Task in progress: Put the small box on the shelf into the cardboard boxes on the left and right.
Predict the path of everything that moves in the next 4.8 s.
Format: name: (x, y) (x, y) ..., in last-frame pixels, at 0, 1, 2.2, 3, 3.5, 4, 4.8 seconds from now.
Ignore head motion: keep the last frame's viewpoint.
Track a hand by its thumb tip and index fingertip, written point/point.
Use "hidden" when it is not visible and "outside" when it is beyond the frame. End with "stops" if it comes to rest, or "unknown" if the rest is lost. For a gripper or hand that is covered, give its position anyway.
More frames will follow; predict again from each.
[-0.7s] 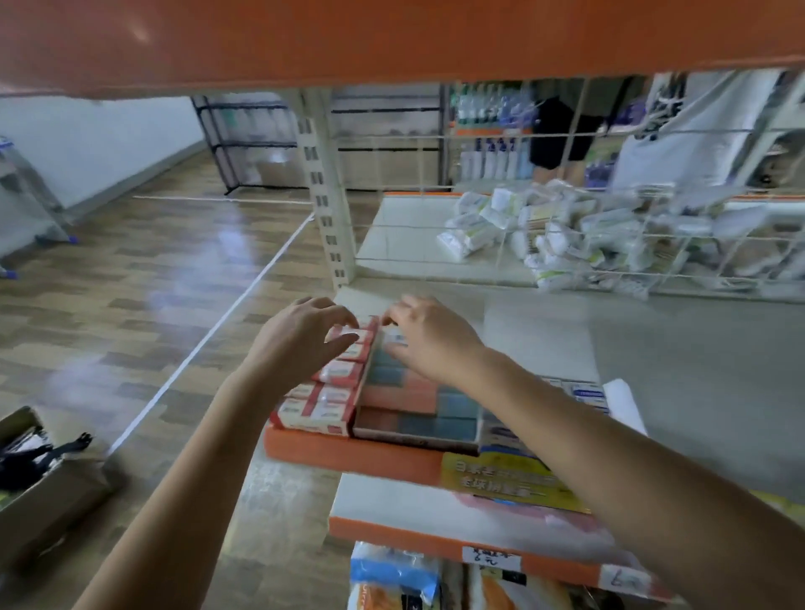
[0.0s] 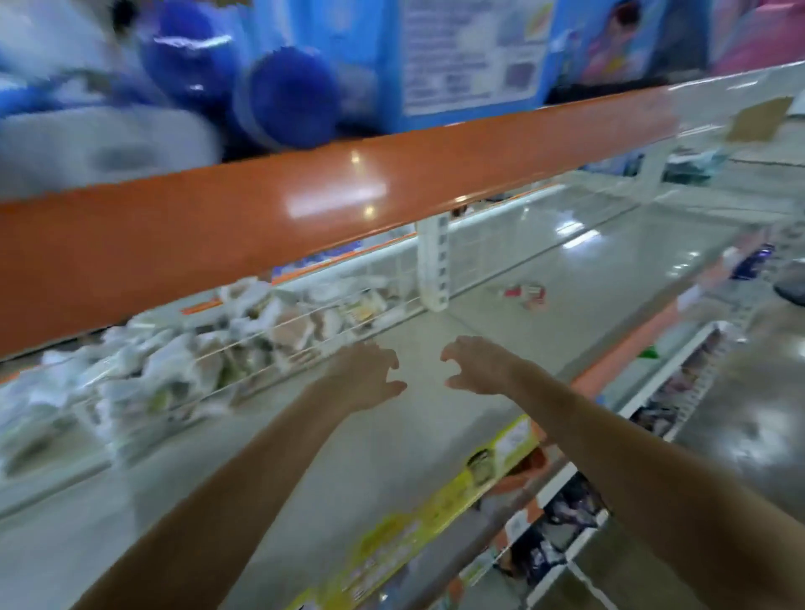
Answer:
small red-and-white boxed eraser: (512, 292) (517, 288) outside hidden hidden outside hidden
salmon-orange eraser: (533, 303) (557, 291) (131, 550) outside outside outside hidden
left hand: (405, 378)/(397, 358) (503, 296)/(495, 290) outside/(30, 592) outside outside outside outside
right hand: (444, 378)/(440, 350) (542, 302)/(540, 301) (146, 523)/(153, 530) outside outside outside (18, 565)/outside

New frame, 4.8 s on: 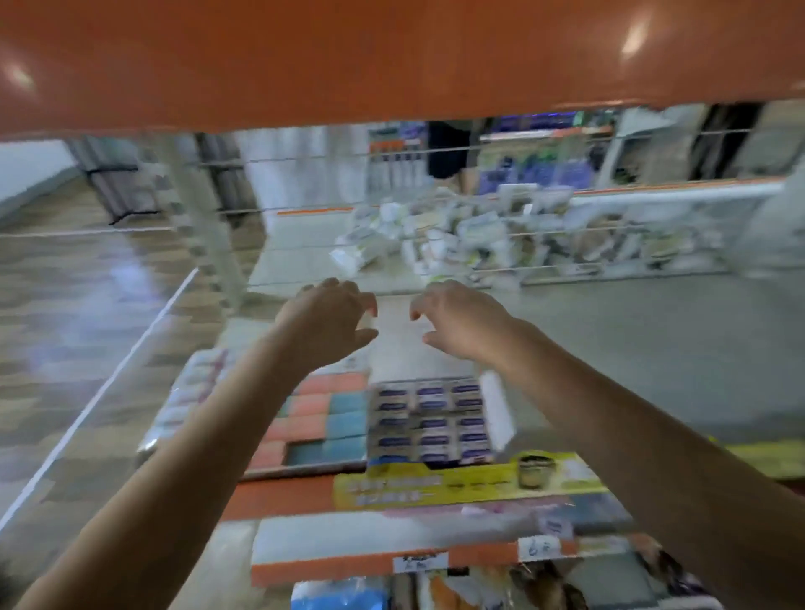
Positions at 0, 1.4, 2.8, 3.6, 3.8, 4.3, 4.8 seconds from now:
small red-and-white boxed eraser: hidden outside (703, 285) (268, 408) (193, 433) (157, 454) (156, 458)
small red-and-white boxed eraser: hidden hidden (749, 287) (315, 378) (244, 413) (207, 434) (208, 433)
left hand: (379, 326)/(379, 304) outside (684, 291)/(673, 269) (263, 426)/(256, 399) (194, 443)/(191, 422) (158, 465)/(158, 438) (167, 463)/(170, 433)
right hand: (425, 323)/(409, 306) outside (754, 304)/(739, 279) (317, 392)/(329, 375) (242, 427)/(258, 398) (205, 439)/(231, 409) (206, 432)/(223, 408)

